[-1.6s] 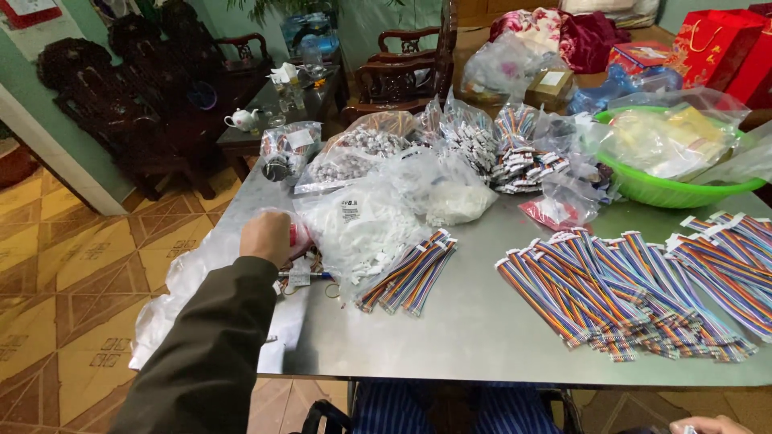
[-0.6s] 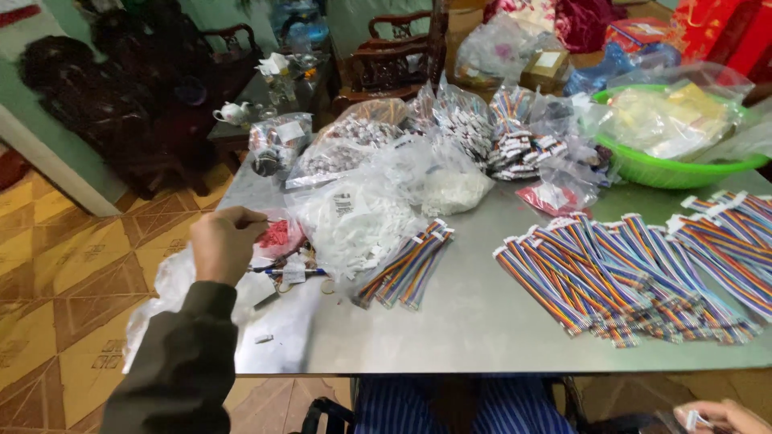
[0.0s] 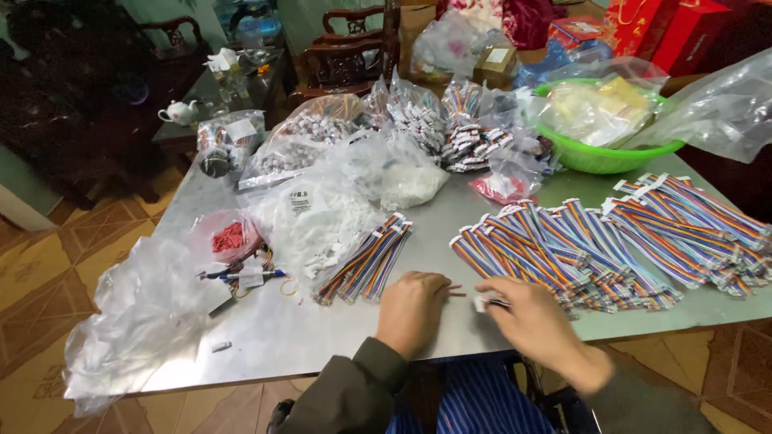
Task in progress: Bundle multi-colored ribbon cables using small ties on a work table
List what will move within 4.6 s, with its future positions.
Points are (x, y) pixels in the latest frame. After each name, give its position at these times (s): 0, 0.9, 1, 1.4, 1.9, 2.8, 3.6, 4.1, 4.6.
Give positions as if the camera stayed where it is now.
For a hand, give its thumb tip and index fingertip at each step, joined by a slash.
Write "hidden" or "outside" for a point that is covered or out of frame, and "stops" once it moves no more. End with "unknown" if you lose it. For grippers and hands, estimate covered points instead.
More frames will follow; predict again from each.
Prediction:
bunch of small red ties: (454, 291) (433, 290) stops
small black tool with white connector tip: (487, 301) (471, 294) (471, 292) (474, 283) (506, 261) (482, 295) (450, 332) (457, 318) (449, 319)
multi-colored ribbon cable: hidden hidden hidden (395, 236) (398, 267) (459, 297) (465, 315) (474, 307) (480, 302)
left hand: (446, 290)/(449, 287) (402, 247)/(398, 237) (393, 240)/(388, 238) (381, 233)/(393, 228) (350, 257)/(351, 245) (424, 313)/(426, 298) (431, 315)/(437, 304) stops
right hand: (490, 308)/(476, 289) (475, 299)/(475, 293) (477, 296)/(477, 294) (481, 289)/(466, 278) (504, 270)/(489, 261) (452, 308)/(443, 285) (451, 327)/(429, 305) (450, 318)/(470, 333) (444, 321)/(459, 333)

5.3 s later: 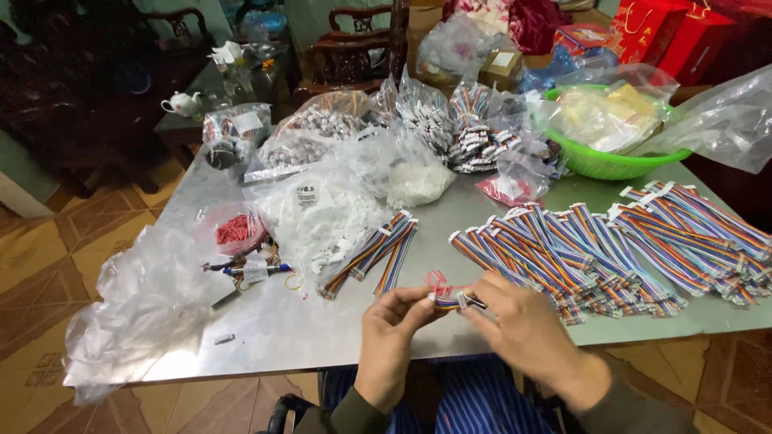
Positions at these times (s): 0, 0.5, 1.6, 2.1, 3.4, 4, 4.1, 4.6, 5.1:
small black tool with white connector tip: (472, 303) (512, 233) (473, 279) (507, 258) (463, 309) (446, 325) (445, 327) (443, 317) (433, 325)
multi-colored ribbon cable: (479, 298) (511, 266) hidden hidden hidden hidden hidden hidden hidden
multi-colored ribbon cable: (393, 263) (393, 263) (402, 285) (432, 271) (473, 293) (480, 303) (480, 307) (467, 315) (467, 312)
left hand: (432, 300)/(433, 290) (397, 299)/(389, 291) (406, 245)/(416, 237) (373, 284)/(373, 273) (413, 303)/(416, 294) (426, 309)/(434, 298) stops
right hand: (462, 315)/(468, 294) (494, 266)/(508, 242) (490, 286)/(476, 275) (508, 267)/(497, 255) (450, 314)/(443, 289) (442, 322)/(427, 302) (440, 321)/(427, 305) (438, 327)/(422, 301) (434, 324)/(419, 299)

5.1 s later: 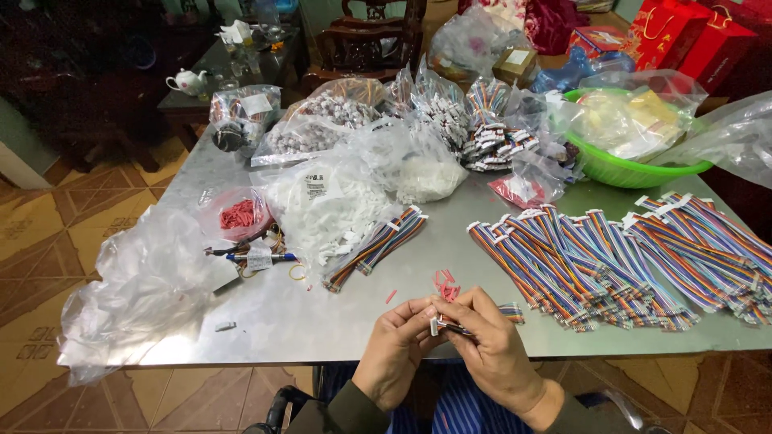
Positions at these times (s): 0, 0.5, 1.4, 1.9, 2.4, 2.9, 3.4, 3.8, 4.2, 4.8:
small black tool with white connector tip: (445, 325) (459, 317) (457, 315) (455, 314) (547, 252) (478, 296) (483, 287) (487, 282) (491, 277) (491, 299)
multi-colored ribbon cable: (480, 315) (494, 306) (494, 303) (493, 302) (537, 270) hidden hidden hidden hidden hidden
multi-colored ribbon cable: hidden hidden hidden hidden hidden hidden hidden (395, 226) (359, 230) (476, 280)
left hand: (435, 309)/(443, 301) (442, 313)/(447, 305) (443, 312)/(447, 304) (437, 309)/(439, 299) (395, 247)/(394, 234) (388, 234)/(385, 229) (394, 246)/(392, 233) (393, 221)/(397, 221) (384, 224)/(378, 221) (425, 298)/(429, 282)
right hand: (445, 325)/(432, 298) (454, 317)/(467, 331) (449, 316)/(459, 327) (447, 317)/(456, 316) (534, 262)/(541, 247) (474, 306)/(468, 293) (485, 290)/(477, 285) (488, 284)/(470, 283) (491, 287)/(474, 282) (464, 306)/(456, 293)

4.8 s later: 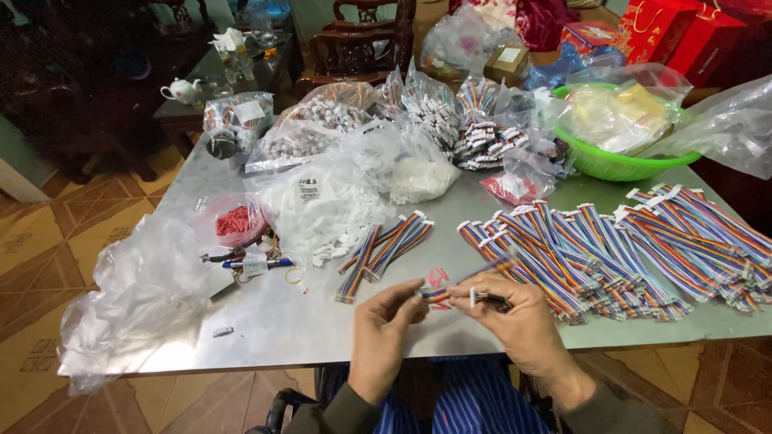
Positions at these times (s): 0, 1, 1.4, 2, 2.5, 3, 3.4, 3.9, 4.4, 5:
small black tool with white connector tip: (482, 297) (447, 318) (461, 304) (451, 308) (462, 301) (538, 229) (485, 285) (471, 290) (488, 283) (474, 302)
multi-colored ribbon cable: (468, 278) (477, 312) (487, 298) (487, 302) (476, 293) (521, 246) hidden hidden hidden hidden
multi-colored ribbon cable: (358, 264) (358, 264) (358, 264) (358, 264) (358, 264) (358, 264) (368, 243) (379, 217) (404, 232) (467, 284)
left hand: (419, 298)/(423, 281) (433, 306)/(440, 295) (434, 307)/(438, 297) (436, 308)/(439, 299) (424, 300)/(425, 291) (393, 291)/(392, 291) (376, 251)/(372, 241) (369, 218)/(379, 197) (348, 257)/(349, 242) (416, 299)/(418, 288)
right hand: (456, 304)/(448, 292) (442, 321)/(429, 293) (449, 316)/(450, 312) (446, 313)/(460, 326) (449, 316)/(455, 293) (528, 246)/(528, 226) (479, 299)/(474, 289) (470, 295)/(462, 287) (493, 286)/(474, 279) (464, 306)/(450, 288)

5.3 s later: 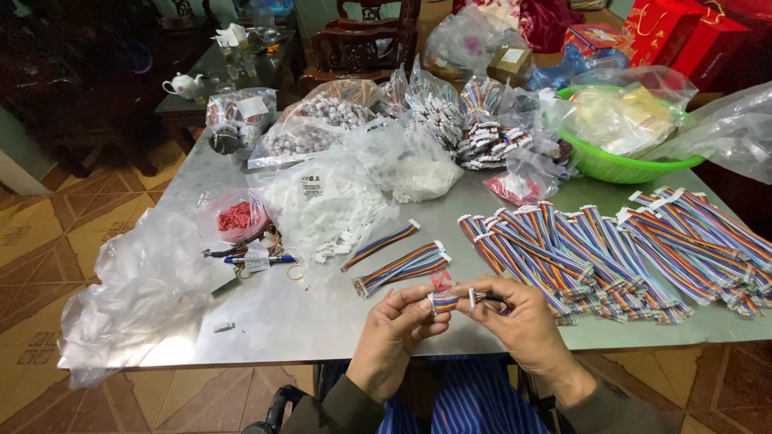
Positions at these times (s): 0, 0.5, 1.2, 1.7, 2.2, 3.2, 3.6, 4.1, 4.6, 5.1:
small black tool with white connector tip: (482, 297) (456, 314) (453, 309) (446, 309) (479, 292) (480, 288) (480, 286) (488, 295) (468, 312) (469, 303)
multi-colored ribbon cable: (399, 263) (399, 263) (399, 263) (399, 263) (399, 263) (411, 231) (380, 251) (462, 276) (479, 289) (467, 281)
left hand: (430, 303)/(433, 289) (438, 306)/(443, 293) (437, 307)/(442, 298) (431, 303)/(434, 296) (430, 293)/(432, 284) (403, 224)/(416, 213) (351, 229)/(366, 212) (408, 288)/(408, 281) (421, 299)/(423, 292) (415, 296)/(416, 287)
right hand: (459, 305)/(451, 293) (445, 318)/(436, 295) (449, 310)/(463, 322) (442, 310)/(453, 321) (469, 304)/(468, 288) (463, 291)/(464, 291) (481, 280)/(469, 278) (457, 300)/(457, 291) (461, 317)/(443, 284) (460, 302)/(451, 289)

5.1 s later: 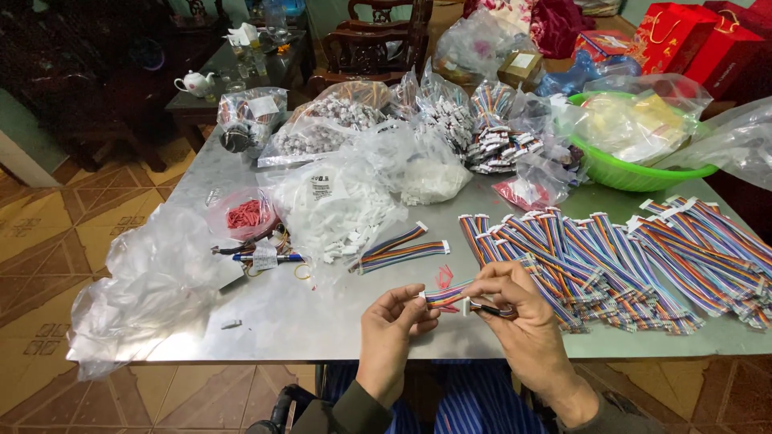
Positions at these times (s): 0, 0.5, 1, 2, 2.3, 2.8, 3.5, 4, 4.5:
small black tool with white connector tip: (478, 307) (476, 317) (468, 327) (464, 310) (456, 314) (451, 315) (546, 262) (472, 304) (447, 314)
multi-colored ribbon cable: (475, 286) (490, 291) (491, 289) (490, 294) (485, 297) (475, 289) (529, 272) hidden hidden
multi-colored ribbon cable: (405, 254) (405, 254) (405, 254) (405, 254) (405, 254) (405, 254) (405, 254) (424, 250) (425, 227)
left hand: (423, 299)/(424, 290) (433, 305)/(433, 294) (434, 304)/(439, 292) (437, 305)/(441, 297) (446, 314)/(445, 304) (436, 306)/(437, 297) (441, 257)/(441, 235) (440, 241)/(446, 236) (361, 222)/(367, 213)
right hand: (469, 306)/(460, 293) (458, 315)/(448, 299) (456, 313)/(449, 285) (455, 313)/(468, 324) (451, 318)/(460, 326) (443, 313)/(451, 322) (531, 273)/(540, 268) (470, 315)/(461, 305) (454, 308)/(451, 308)

